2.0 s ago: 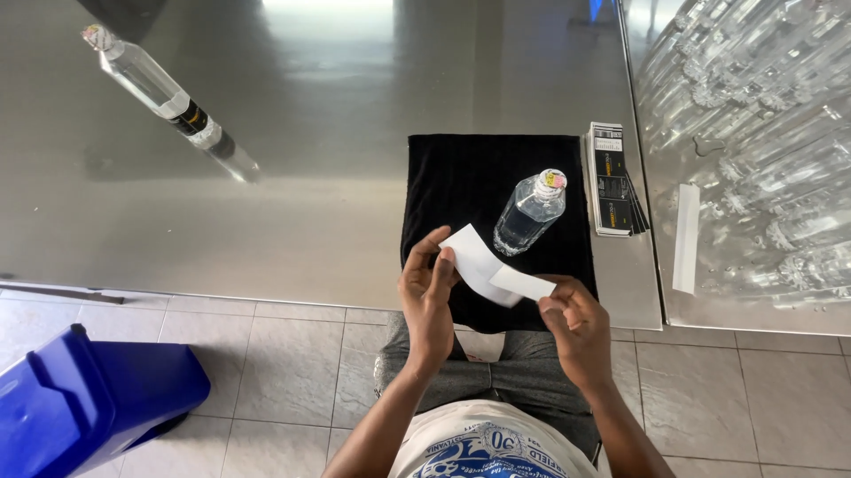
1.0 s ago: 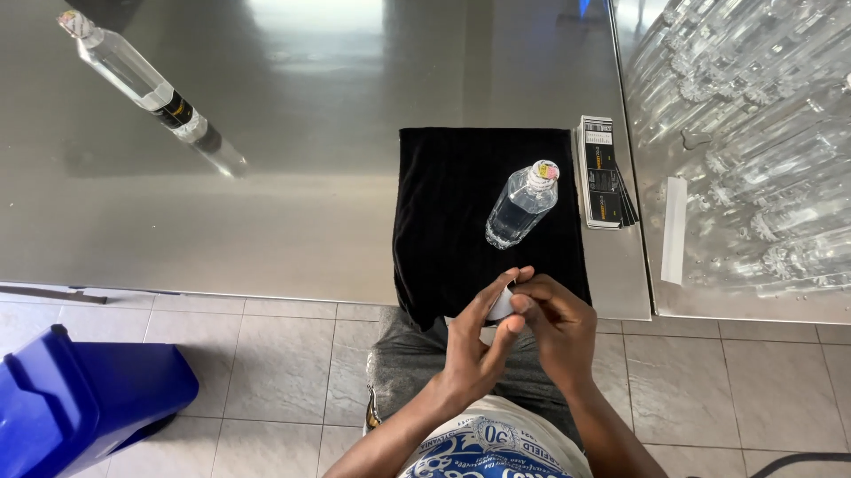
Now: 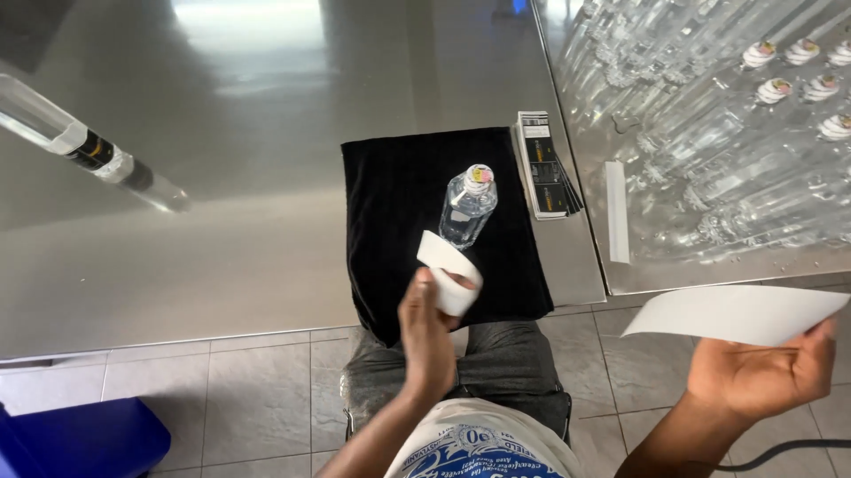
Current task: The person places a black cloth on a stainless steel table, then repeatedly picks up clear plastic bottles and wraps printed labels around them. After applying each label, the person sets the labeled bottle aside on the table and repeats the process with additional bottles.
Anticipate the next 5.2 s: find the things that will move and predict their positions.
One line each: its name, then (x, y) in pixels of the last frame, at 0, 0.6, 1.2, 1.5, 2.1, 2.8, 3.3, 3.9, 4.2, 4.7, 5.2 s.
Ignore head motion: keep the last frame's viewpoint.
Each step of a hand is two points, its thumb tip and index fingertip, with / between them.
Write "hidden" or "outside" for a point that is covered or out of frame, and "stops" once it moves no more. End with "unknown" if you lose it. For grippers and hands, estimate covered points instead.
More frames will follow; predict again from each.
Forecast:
clear plastic bottle: (467, 208) (467, 208) (454, 198) (445, 240) (443, 226) stops
black printed label: (734, 315) (759, 340) (663, 303) (588, 286) (467, 235) (467, 259) (452, 251) (448, 247) (453, 254) stops
white backing strip: (452, 270) (594, 203) stops
left hand: (427, 276)/(453, 288) (660, 275)/(661, 227) (468, 213)/(437, 180) (461, 228)/(429, 208) (479, 268)/(457, 226) (433, 259)/(434, 255) (416, 245)/(419, 250) (412, 244)/(414, 243) (421, 252)/(415, 242) (413, 264)/(411, 254) (415, 256)/(418, 248)
right hand: (826, 323)/(827, 271) outside/(821, 358) (731, 309)/(715, 327) (627, 274)/(619, 277) (502, 252)/(490, 229) (494, 274)/(492, 274) (493, 259)/(486, 254) (493, 232)/(494, 228) (492, 243)/(497, 244) (501, 240)/(515, 267) (503, 244)/(501, 253)

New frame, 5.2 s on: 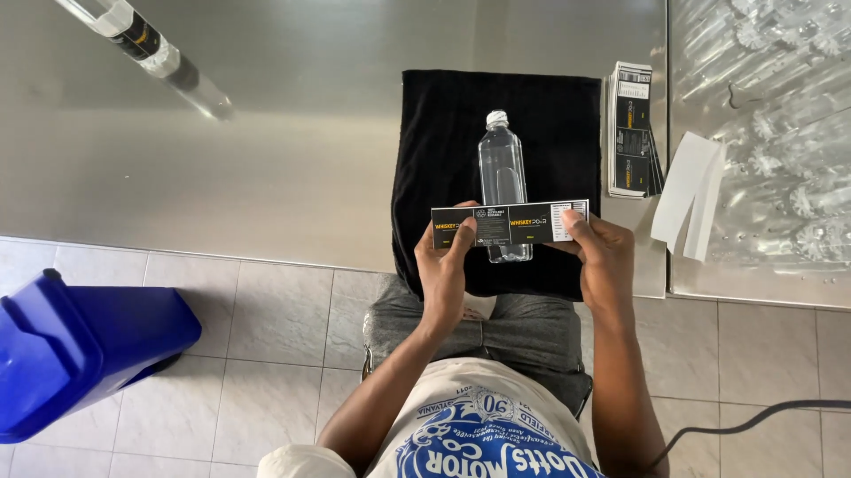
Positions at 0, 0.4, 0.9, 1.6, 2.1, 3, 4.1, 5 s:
clear plastic bottle: (503, 186) (503, 186) (503, 186) (503, 186) (503, 186) (511, 176) (486, 236) (641, 261)
black printed label: (511, 223) (509, 224) (509, 223) (509, 224) (506, 224) (523, 221) (530, 251) (549, 225)
left hand: (475, 217)/(478, 208) (478, 216)/(474, 234) (481, 215)/(472, 238) (478, 217)/(471, 235) (483, 216)/(482, 219) (465, 229)/(473, 235) (533, 253)/(477, 190) (563, 284)/(554, 252)
right hand: (568, 217)/(561, 226) (565, 217)/(556, 217) (563, 215)/(552, 213) (566, 221)/(556, 219) (548, 218)/(540, 230) (539, 242)/(557, 201) (498, 282)/(544, 203) (607, 259)/(636, 221)

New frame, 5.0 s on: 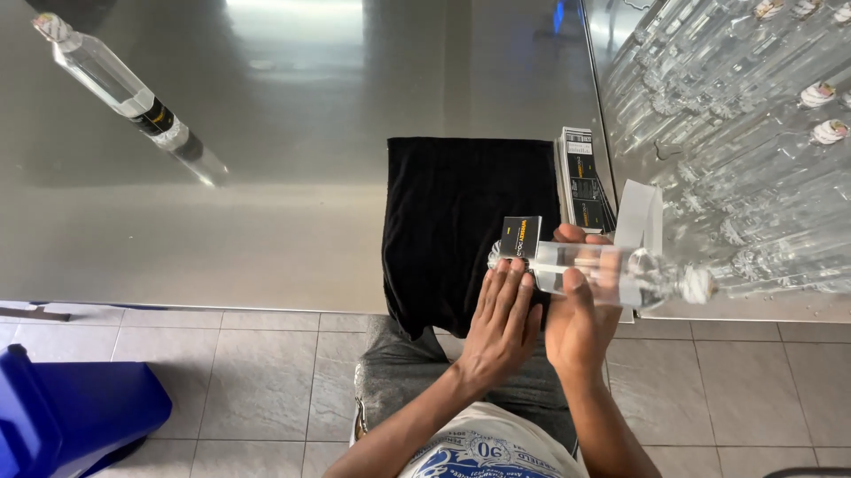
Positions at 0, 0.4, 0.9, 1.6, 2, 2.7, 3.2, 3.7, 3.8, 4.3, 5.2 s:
clear plastic bottle: (598, 274) (540, 349) (539, 357) (385, 250) (121, 149) (117, 138) (112, 123) stops
black printed label: (520, 247) (511, 276) (508, 284) hidden hidden hidden (143, 153) stops
clear plastic bottle: hidden hidden hidden hidden hidden outside (836, 239) (555, 235) (519, 237) (505, 234) (505, 234)
black printed label: hidden hidden hidden hidden hidden hidden hidden (588, 171) (588, 171) (588, 171) (548, 308)
left hand: (540, 308)/(528, 277) (522, 312)/(497, 281) (504, 298)/(505, 287) (434, 265)/(369, 231) (175, 148)/(78, 153) (208, 173)/(175, 166) (371, 237)/(309, 198) (403, 289)/(416, 264) (396, 291)/(414, 265) (412, 304)/(414, 290) (555, 317)/(553, 278)
right hand: (572, 275)/(591, 244) (495, 358)/(527, 320) (493, 372)/(516, 341) (477, 302)/(505, 224) (639, 283)/(652, 259) (803, 232)/outside (786, 237)/outside (544, 238)/(569, 202) (502, 234)/(525, 201) (566, 218)/(576, 199) (596, 301)/(603, 257)

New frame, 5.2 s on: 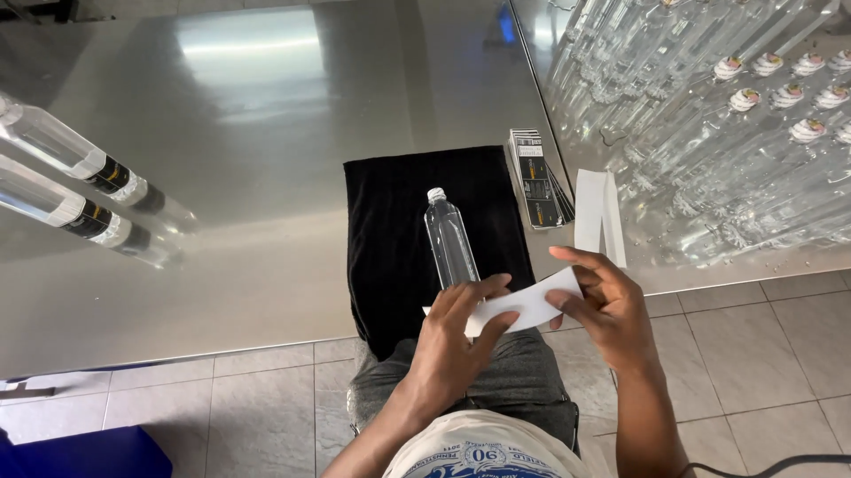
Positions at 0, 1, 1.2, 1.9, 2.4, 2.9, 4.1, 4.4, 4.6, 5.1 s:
black printed label: (512, 308) (505, 295) (506, 301) (446, 285) (499, 313) (520, 328) (812, 339) (659, 250) (576, 249) (478, 249)
white backing strip: (516, 307) (509, 298) (510, 304) (484, 318) (497, 359) (488, 295) (605, 210) stops
left hand: (512, 316)/(505, 279) (484, 293)/(490, 289) (485, 294)/(491, 292) (418, 275)/(426, 275) (488, 300)/(474, 272) (541, 371)/(520, 303) (635, 142)/(602, 115) (634, 276)/(639, 232) (572, 272)/(561, 213) (460, 265)/(442, 248)
right hand: (551, 295)/(552, 252) (496, 298)/(503, 271) (495, 306)/(498, 284) (509, 332)/(498, 315) (525, 303)/(526, 281) (542, 336)/(556, 315) (849, 355)/outside (701, 260)/(711, 251) (627, 243)/(624, 214) (527, 339)/(521, 309)

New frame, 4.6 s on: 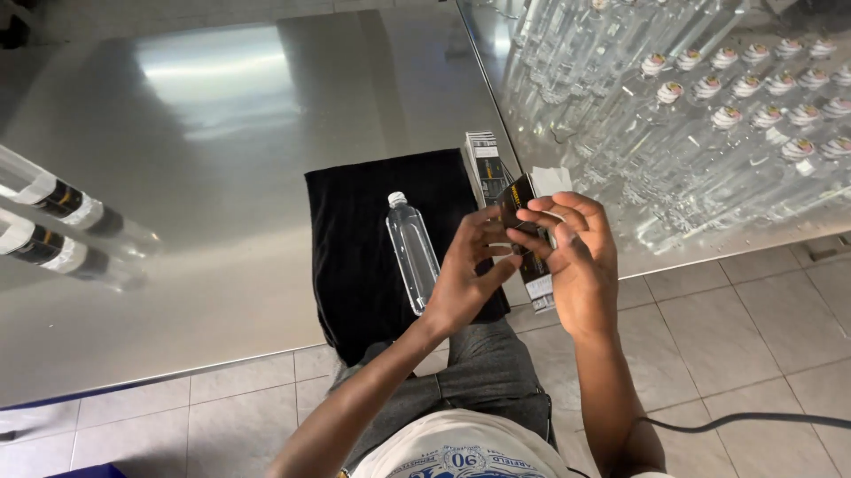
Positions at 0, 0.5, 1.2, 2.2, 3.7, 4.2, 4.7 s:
black printed label: (528, 242) (433, 249) (424, 268) (427, 275) (428, 279) (428, 280) (420, 280)
left hand: (521, 262)/(507, 207) (417, 264)/(400, 249) (387, 270)/(386, 276) (392, 275)/(390, 283) (389, 273)/(387, 289) (391, 275)/(387, 294) (395, 282)/(391, 292)
right hand: (564, 230)/(563, 204) (487, 332)/(483, 304) (457, 260)/(454, 270) (460, 262)/(463, 276) (470, 272)/(471, 278) (466, 272)/(466, 274) (455, 266)/(459, 263)

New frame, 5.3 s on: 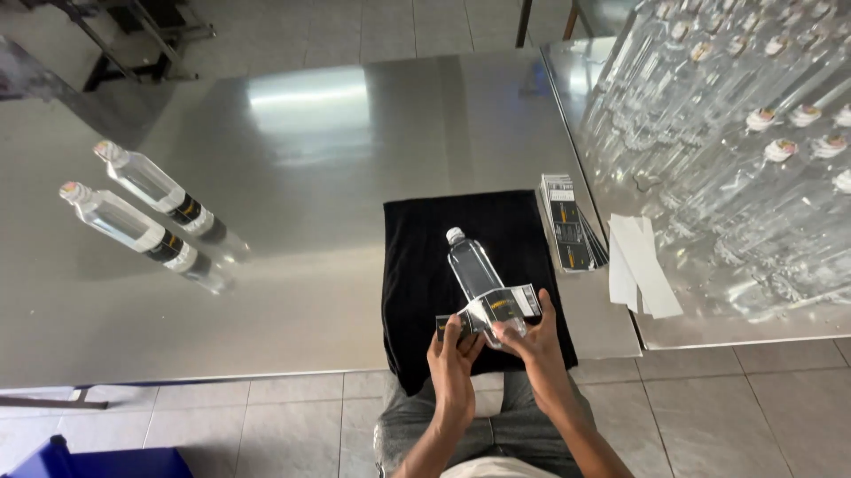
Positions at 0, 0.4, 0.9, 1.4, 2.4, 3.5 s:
clear plastic bottle: (481, 285) (485, 268) (459, 284) (504, 292) (514, 407) (273, 303)
black printed label: (489, 311) (504, 311) (507, 297) (515, 327) (490, 328) hidden
left hand: (449, 323)/(458, 316) (416, 282)/(415, 259) (488, 281)/(437, 256) (541, 322)/(498, 250) (492, 360)/(480, 329) (311, 310)/(257, 307)
right hand: (501, 328)/(543, 289) (519, 336)/(565, 260) (484, 329)/(514, 283) (490, 331)/(520, 267) (475, 413)/(508, 377) (495, 358)/(491, 311)

